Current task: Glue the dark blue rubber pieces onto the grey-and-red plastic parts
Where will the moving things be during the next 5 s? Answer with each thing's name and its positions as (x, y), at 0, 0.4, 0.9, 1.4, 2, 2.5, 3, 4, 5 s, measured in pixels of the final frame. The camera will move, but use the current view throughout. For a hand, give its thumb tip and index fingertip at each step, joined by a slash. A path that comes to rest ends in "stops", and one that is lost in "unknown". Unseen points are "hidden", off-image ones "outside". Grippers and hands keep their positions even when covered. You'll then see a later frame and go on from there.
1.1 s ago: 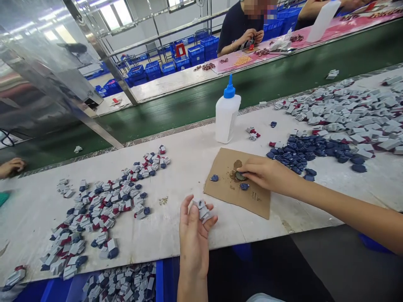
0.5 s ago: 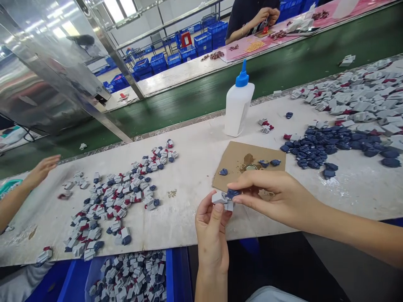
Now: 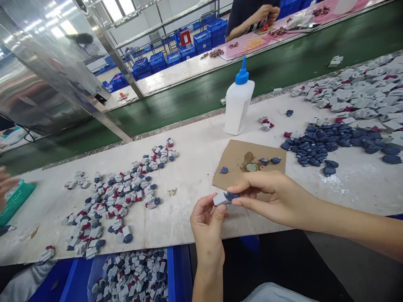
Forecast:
grey-and-red plastic part: (222, 199) (221, 199) (208, 212) (211, 211) (207, 210) (164, 197) (164, 188) stops
dark blue rubber piece: (231, 196) (232, 193) (219, 200) (216, 205) (212, 206) (169, 190) (169, 185) stops
grey-and-red plastic part: (224, 102) (224, 102) (224, 102) (224, 102) (224, 102) (224, 102) (165, 122) (265, 193) (218, 194)
left hand: (225, 201)/(216, 195) (222, 200)/(215, 199) (194, 200)/(214, 201) (195, 205)/(215, 199) (194, 201)/(215, 205) (174, 189)/(173, 186) (166, 185)/(161, 179) (234, 191)/(235, 185) (219, 197)/(217, 190)
right hand: (234, 200)/(231, 198) (232, 193)/(232, 193) (229, 203)/(222, 204) (226, 212)/(218, 215) (218, 207)/(214, 215) (167, 155)/(162, 151) (168, 130)/(168, 123) (321, 169)/(313, 168) (260, 163)/(252, 162)

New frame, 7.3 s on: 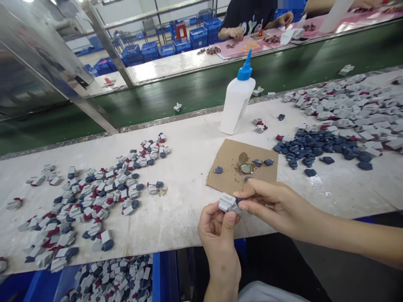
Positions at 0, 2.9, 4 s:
grey-and-red plastic part: (178, 107) (208, 190) (197, 196)
dark blue rubber piece: hidden (305, 151) (249, 167)
left hand: (234, 211)/(224, 207) (191, 182)/(190, 178) (205, 197)/(197, 188)
right hand: (240, 205)/(248, 211) (302, 148)/(291, 150) (250, 169)/(246, 167)

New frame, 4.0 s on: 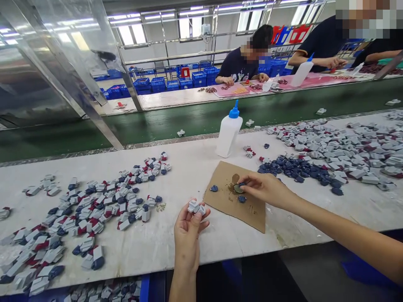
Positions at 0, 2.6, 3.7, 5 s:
grey-and-red plastic part: (181, 133) (171, 164) (215, 216) (174, 217)
dark blue rubber piece: hidden (273, 176) (238, 190) (180, 219)
left hand: (202, 210)/(195, 202) (173, 158)/(170, 166) (227, 218)/(216, 213) (178, 199)/(171, 173)
right hand: (242, 188)/(239, 186) (276, 178)/(268, 175) (243, 191)/(236, 189) unknown

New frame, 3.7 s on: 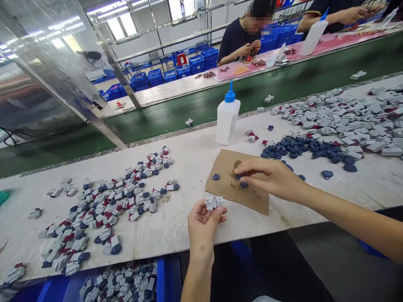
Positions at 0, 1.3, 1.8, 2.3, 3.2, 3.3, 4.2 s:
grey-and-red plastic part: (213, 203) (177, 206) stops
dark blue rubber piece: (239, 176) (183, 208) stops
grey-and-red plastic part: (189, 122) (189, 122) (183, 143) (175, 168) (216, 206) (216, 209) (226, 199)
dark blue rubber piece: hidden hidden hidden hidden (255, 176) (251, 170) (242, 188)
left hand: (224, 204)/(216, 200) (179, 190)/(170, 166) (163, 125)/(161, 125) (184, 166)/(177, 166) (222, 209)/(217, 197) (221, 211)/(215, 200) (237, 198)/(224, 197)

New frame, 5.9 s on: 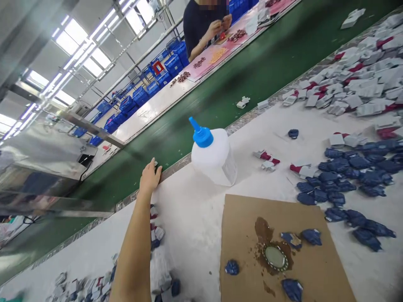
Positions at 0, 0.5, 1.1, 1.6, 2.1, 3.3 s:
grey-and-red plastic part: (155, 163) outside outside outside outside hidden
left hand: (159, 166)/(153, 159) (157, 247)/(150, 248) outside outside outside outside

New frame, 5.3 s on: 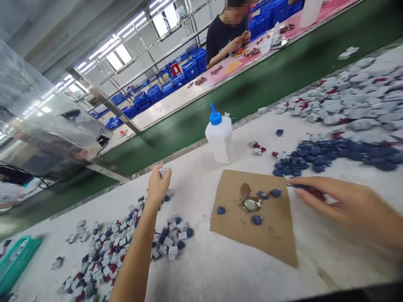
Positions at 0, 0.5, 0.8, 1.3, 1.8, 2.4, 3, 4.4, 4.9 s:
grey-and-red plastic part: (164, 171) (204, 267) (198, 269) (216, 259) (226, 271) (240, 275) outside hidden hidden
dark blue rubber piece: (293, 185) (261, 206) (250, 209) (247, 208) (238, 266) (255, 256) hidden hidden hidden
grey-and-red plastic part: (227, 115) (227, 115) (227, 115) (227, 115) (227, 115) (227, 115) (227, 115) (154, 148) (199, 256)
left hand: (172, 169)/(168, 172) (215, 254)/(210, 240) (215, 256)/(211, 240) (231, 256)/(228, 245) (245, 268)/(243, 261) (252, 274)/(254, 264) outside/(260, 293) (158, 150)/(152, 149) (200, 252)/(195, 244)
right hand: (300, 194)/(288, 187) (259, 211)/(253, 201) (253, 213)/(248, 207) (257, 209)/(240, 206) (250, 265)/(233, 262) unknown

